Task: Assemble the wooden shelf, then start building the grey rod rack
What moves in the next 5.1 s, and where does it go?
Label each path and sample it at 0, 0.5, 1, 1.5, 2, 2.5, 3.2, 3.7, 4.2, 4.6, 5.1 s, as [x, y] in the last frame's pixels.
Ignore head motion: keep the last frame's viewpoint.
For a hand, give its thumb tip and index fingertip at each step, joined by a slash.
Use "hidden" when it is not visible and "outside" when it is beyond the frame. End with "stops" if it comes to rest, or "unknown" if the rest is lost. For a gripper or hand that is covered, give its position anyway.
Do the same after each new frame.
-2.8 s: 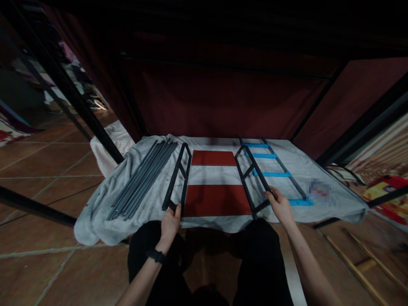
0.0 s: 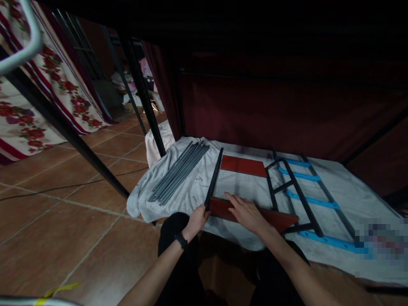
left hand: [208, 213]/[211, 209] [199, 215]/[205, 212] [203, 215]/[205, 216] [205, 216]/[206, 212] [205, 213]/[205, 212] [204, 212]/[203, 213] [205, 212]/[204, 212] [204, 212]/[203, 210] [207, 212]/[204, 208] [203, 215]/[204, 213] [203, 217]/[206, 213]
right hand: [232, 209]/[224, 195] [217, 205]/[205, 196] [219, 203]/[205, 196] stops

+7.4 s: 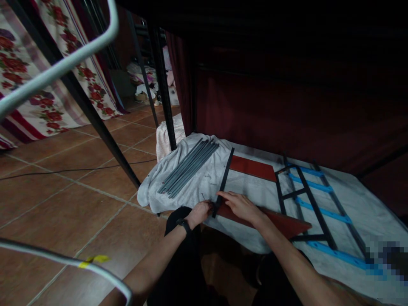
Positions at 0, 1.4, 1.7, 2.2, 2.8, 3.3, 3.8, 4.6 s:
wide red-brown wooden board: [263, 218] [262, 219] [262, 219] [262, 219] [261, 218] [259, 218] [259, 218] [250, 216]
small metal screw: hidden hidden [204, 195] [200, 192] [201, 187] [208, 194] [203, 194] [199, 195]
left hand: [211, 211]/[213, 213] [210, 211]/[213, 212] [210, 211]/[213, 213] [200, 195]/[203, 196] [202, 190]/[204, 191] [211, 195]/[213, 197] [210, 194]/[212, 197] [211, 197]/[214, 200]

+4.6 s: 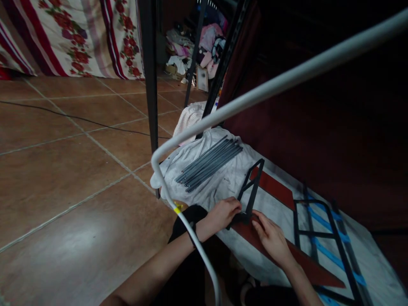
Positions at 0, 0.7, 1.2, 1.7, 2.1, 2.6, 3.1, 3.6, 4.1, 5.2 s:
black metal side frame: [249, 190] [250, 194] [252, 194] [252, 195] [250, 193] [250, 193] [250, 194] [251, 193] [255, 196] [259, 198]
wide red-brown wooden board: [285, 252] [290, 259] [291, 258] [292, 260] [289, 259] [286, 257] [285, 258] [289, 258] [292, 260] [292, 261]
small metal screw: [243, 212] hidden hidden hidden hidden hidden [247, 218] [255, 220] [263, 221] [280, 232]
left hand: [239, 210]/[242, 215] [242, 211]/[246, 217] [244, 211]/[246, 218] [243, 212]/[248, 218] [242, 211]/[245, 218] [243, 213]/[242, 221] [244, 214]/[247, 218] [243, 215]/[251, 212] [248, 211]/[245, 210] [253, 217]/[245, 212]
right hand: [256, 223]/[249, 214] [254, 226]/[246, 218] [254, 225]/[246, 216] [255, 224]/[247, 215] [255, 225]/[247, 214] [254, 226]/[248, 215] [254, 226]/[251, 218] [254, 226]/[249, 206] stops

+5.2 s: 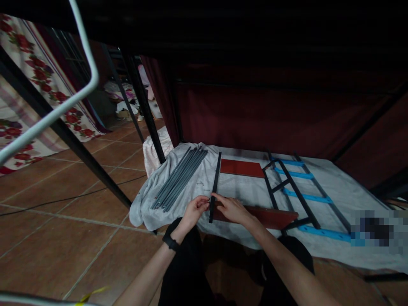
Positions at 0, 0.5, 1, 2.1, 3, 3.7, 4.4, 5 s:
left hand: [211, 203]/[209, 202] [210, 201]/[209, 203] [210, 200]/[209, 205] [210, 202]/[209, 207] [210, 201]/[210, 197] [210, 199]/[211, 197] [239, 212]/[243, 202] [275, 218]/[285, 203]
right hand: [220, 208]/[211, 195] [220, 207]/[211, 194] [220, 208]/[211, 194] [220, 208]/[211, 194] [220, 207]/[212, 194] [220, 207]/[211, 194] [321, 224]/[320, 217] [304, 216]/[293, 211]

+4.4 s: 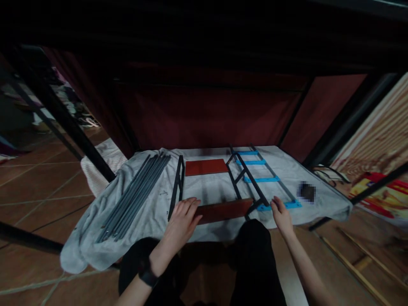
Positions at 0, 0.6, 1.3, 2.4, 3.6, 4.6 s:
left hand: [198, 216]/[201, 204] [235, 209]/[241, 194] [246, 204]/[253, 200] [244, 202]/[253, 197] [247, 204]/[254, 200] [246, 206]/[254, 202]
right hand: [270, 203]/[269, 197] [256, 201]/[250, 198] [251, 217]/[246, 216] [244, 211]/[241, 215] [246, 212]/[241, 214] [247, 216]/[244, 215]

